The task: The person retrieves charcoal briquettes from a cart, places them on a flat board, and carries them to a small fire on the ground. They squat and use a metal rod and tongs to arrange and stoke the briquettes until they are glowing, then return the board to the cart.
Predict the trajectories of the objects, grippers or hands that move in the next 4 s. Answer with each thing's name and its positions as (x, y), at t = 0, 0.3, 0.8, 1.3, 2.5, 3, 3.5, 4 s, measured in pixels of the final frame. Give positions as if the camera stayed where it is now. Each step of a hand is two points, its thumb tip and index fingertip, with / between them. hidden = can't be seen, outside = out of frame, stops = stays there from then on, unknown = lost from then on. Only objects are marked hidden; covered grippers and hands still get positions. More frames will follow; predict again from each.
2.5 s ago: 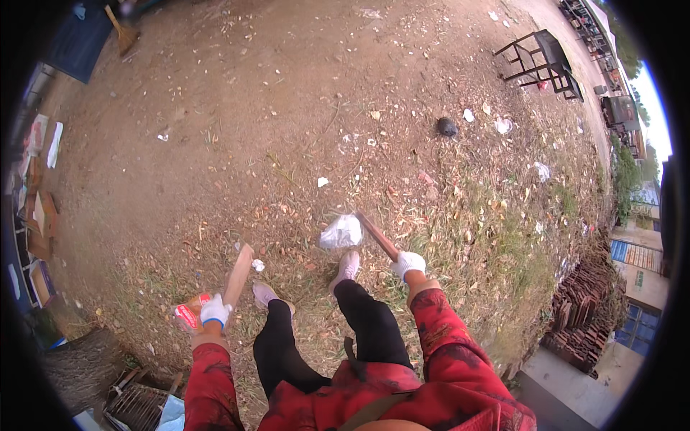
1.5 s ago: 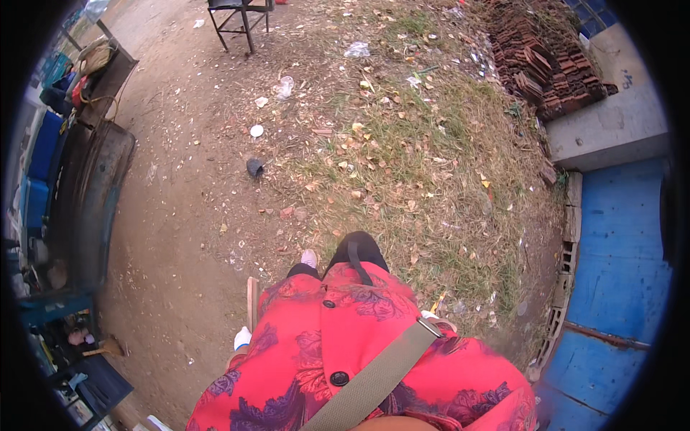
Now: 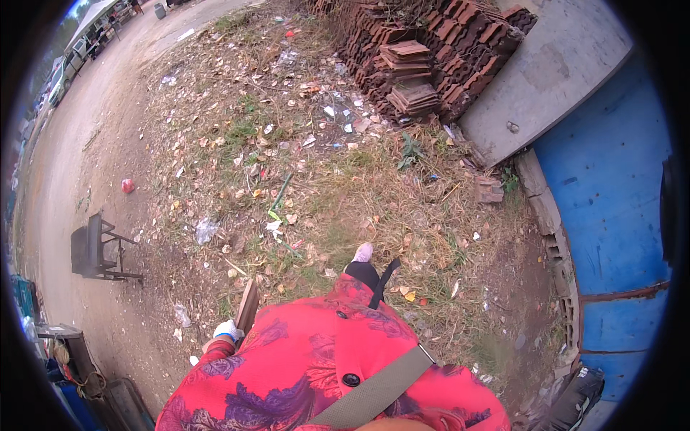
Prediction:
dark reddish roof tile: hidden hidden (434, 130) (419, 58) (404, 44) (412, 32) hidden hidden
light terracotta roof tile: (248, 307) (268, 254) (282, 196) (298, 141) (362, 32) (408, 50) stops
left hand: (244, 330)/(236, 326) (266, 284)/(254, 284) (296, 223)/(283, 227) (305, 154)/(290, 160) (363, 29)/(359, 35) (390, 40)/(386, 47) (322, 98)/(323, 103) (374, 155)/(373, 166)
right hand: (403, 333)/(412, 332) (419, 278)/(427, 278) (442, 127)/(442, 135) (427, 50)/(425, 59) (386, 47)/(383, 59) (424, 47)/(420, 54) (418, 48)/(417, 57) (408, 80)/(415, 83)

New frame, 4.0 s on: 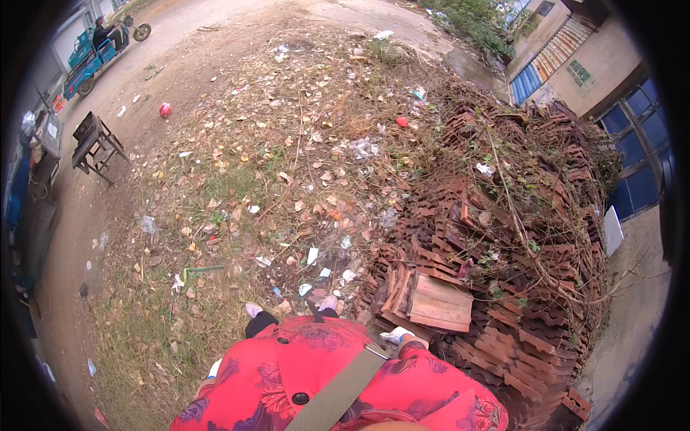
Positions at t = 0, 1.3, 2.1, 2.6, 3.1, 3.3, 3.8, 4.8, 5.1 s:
left hand: (233, 360)/(230, 360) (198, 354)/(208, 357) (67, 295)/(71, 297) (81, 335)/(88, 341) (78, 319)/(81, 320) (69, 336)/(71, 336) (47, 330)/(51, 331) unknown
right hand: (381, 336)/(390, 341) (177, 218)/(186, 213) (109, 206)/(116, 201) (73, 232)/(77, 225) (47, 273)/(50, 270) (47, 264)/(49, 261) (44, 272)/(46, 269) unknown

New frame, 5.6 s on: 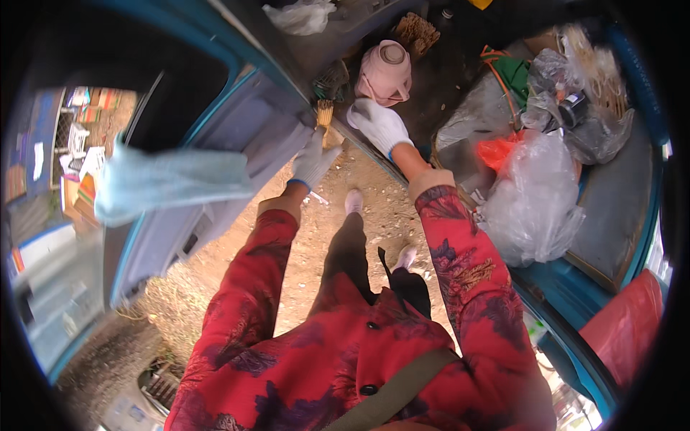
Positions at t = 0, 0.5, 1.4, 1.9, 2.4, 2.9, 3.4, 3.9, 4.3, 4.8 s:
short straw broom: (326, 119) (324, 130) (322, 151) (365, 180) (333, 187) (313, 184) (372, 220) (446, 390) (487, 425) (542, 419)
flat rusty metal shovel: hidden hidden hidden hidden (322, 105) (375, 167) (417, 263) (415, 359) hidden hidden
left hand: (335, 151)/(317, 132) (350, 128)/(332, 113) (369, 126)/(358, 118) (372, 164)/(367, 154) (341, 185)/(339, 168) (325, 190)/(322, 169) (377, 246)/(383, 222) (440, 410)/(457, 402) outside (523, 424)/(530, 428)
right hand: (353, 115)/(359, 105) (330, 95)/(337, 96) (332, 107)/(337, 110) (331, 106)/(337, 110) (333, 104)/(338, 110) (380, 187)/(382, 187) (410, 292)/(411, 290) (399, 374)/(398, 370) (372, 384)/(369, 382) (367, 402)/(363, 401)

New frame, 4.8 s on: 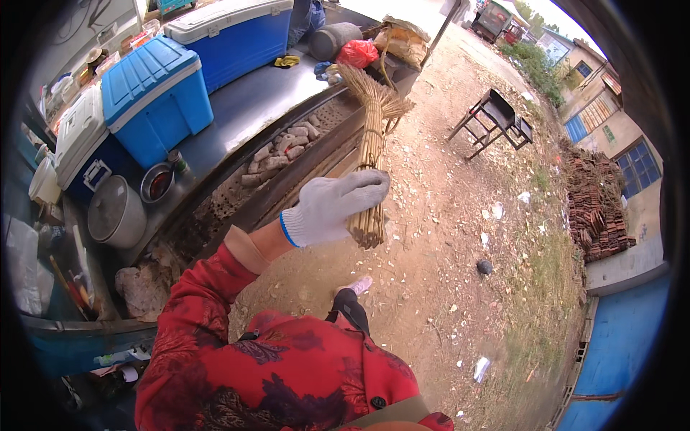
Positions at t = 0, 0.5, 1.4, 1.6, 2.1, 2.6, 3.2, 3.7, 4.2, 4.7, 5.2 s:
short straw broom: (372, 145) (402, 19) (371, 15) (386, 19) stops
flat rusty metal shovel: hidden hidden (430, 163) (426, 159) (446, 125) (431, 161) (406, 217) (418, 267) (412, 257) (377, 249) (341, 240)
metal tongs: hidden hidden hidden hidden hidden hidden hidden hidden (363, 92) (364, 73) (356, 96)
left hand: (375, 223)/(382, 191) (408, 47)/(412, 32) (382, 17)/(375, 9) (390, 18)/(384, 14) (420, 51)/(419, 48) (447, 121)/(449, 132) (437, 242)/(439, 242) (454, 261)/(456, 265) (448, 250)/(451, 252) (418, 247)/(421, 247) (409, 256)/(411, 257)
right hand: (417, 396)/(416, 398) (458, 280)/(456, 281) (456, 175)/(454, 177) (451, 171)/(449, 172) (454, 132)/(453, 136) (463, 129)/(460, 128) (440, 159)/(434, 161) (362, 95)/(360, 94) (365, 90)/(361, 88) (378, 63)/(372, 60) (368, 107)/(367, 105)

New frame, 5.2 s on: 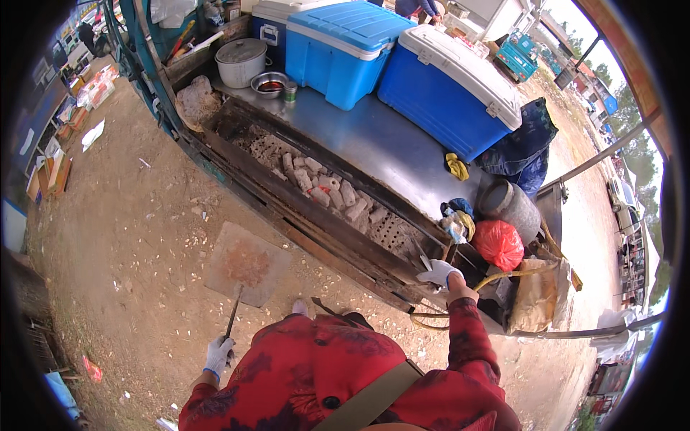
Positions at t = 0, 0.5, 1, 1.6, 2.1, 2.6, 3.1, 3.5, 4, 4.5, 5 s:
flat rusty metal shovel: (247, 266) (252, 245) (274, 229) (271, 214) (275, 215) (272, 214) (267, 214) stops
metal tongs: (431, 256) (410, 235) (367, 205) (310, 218) (365, 220) (316, 216) (348, 191) (298, 196) (316, 189) (254, 198) (333, 198)
ashy charcoal briquette: hidden hidden (356, 215) (283, 205) (283, 211) (284, 212) (272, 211) stops
ashy charcoal briquette: hidden hidden hidden (350, 202) (357, 208) (293, 202) (281, 205) stops
ashy charcoal briquette: hidden hidden hidden hidden hidden hidden (329, 179) (279, 182) (275, 190) stops
ashy charcoal briquette: hidden hidden hidden hidden hidden hidden hidden hidden (299, 179) (233, 193) (248, 200)
ashy charcoal briquette: hidden hidden hidden hidden hidden hidden hidden hidden hidden (302, 185) (318, 192)
left hand: (231, 339)/(233, 343) (238, 335)/(242, 339) (230, 315)/(234, 323) (212, 270)/(212, 276) (207, 262)/(208, 266) (209, 264)/(210, 267) (202, 265)/(204, 268) stops
right hand: (419, 276)/(426, 276) (414, 256)/(415, 256) (373, 220)/(383, 211) (324, 234)/(332, 223) (369, 238)/(377, 247) (326, 234)/(339, 225) (356, 206)/(367, 196) (306, 210)/(315, 211) (320, 198)/(334, 192) (262, 208)/(272, 199) (343, 213)/(355, 203)

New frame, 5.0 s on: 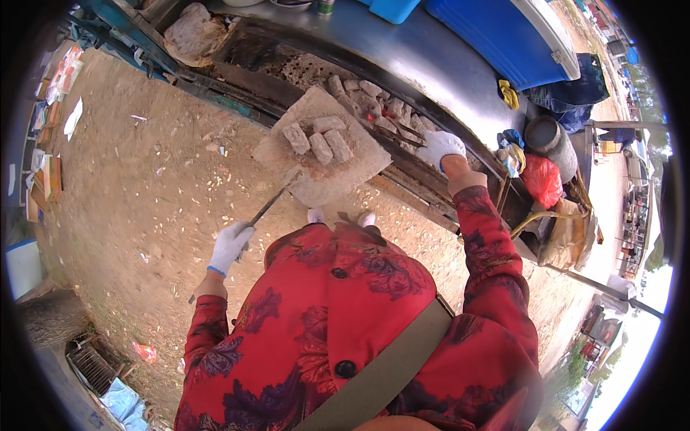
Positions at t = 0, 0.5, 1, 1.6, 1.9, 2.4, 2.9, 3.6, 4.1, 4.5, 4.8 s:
metal tongs: (402, 130) (386, 155) (406, 123) (423, 131) (398, 145) (379, 141) (426, 149) (423, 142) (419, 139) (405, 138) (345, 111)
ashy charcoal briquette: (320, 149) (321, 150) (321, 151) (323, 152) (322, 152) (314, 155) (309, 155) (306, 156) (308, 155) (316, 155) (316, 152)
ashy charcoal briquette: (329, 124) (329, 125) (328, 126) (329, 126) (328, 126) (322, 130) (318, 130) (315, 130) (316, 130) (321, 130) (322, 129)
ashy charcoal briquette: (386, 125) (357, 144) (356, 144) (357, 146) (356, 146) (352, 153) (348, 153) (347, 152) (349, 151) (354, 150) (355, 151)
ashy charcoal briquette: hidden hidden hidden (405, 123) (371, 121) (350, 130) (345, 131) (343, 129) (344, 129) (350, 130) (351, 129)
ashy charcoal briquette: hidden hidden hidden hidden hidden (411, 131) (411, 131) (411, 131) (409, 124) (390, 128) (327, 118)
left hand: (251, 229)/(253, 231) (255, 232)/(257, 235) (257, 235)/(260, 237) (259, 235)/(261, 237) (260, 235)/(261, 238) (257, 235)/(259, 237) (256, 236)/(259, 238) (259, 241)/(260, 243) stops
right hand: (417, 149)/(425, 136) (409, 175)/(413, 166) (413, 139)/(425, 142) (432, 142)/(438, 152) (418, 165)/(419, 165) (401, 166)/(403, 148) (444, 166)/(448, 152) (441, 156)/(441, 141) (439, 154)/(441, 143) (425, 154)/(424, 141) (370, 120)/(366, 100)

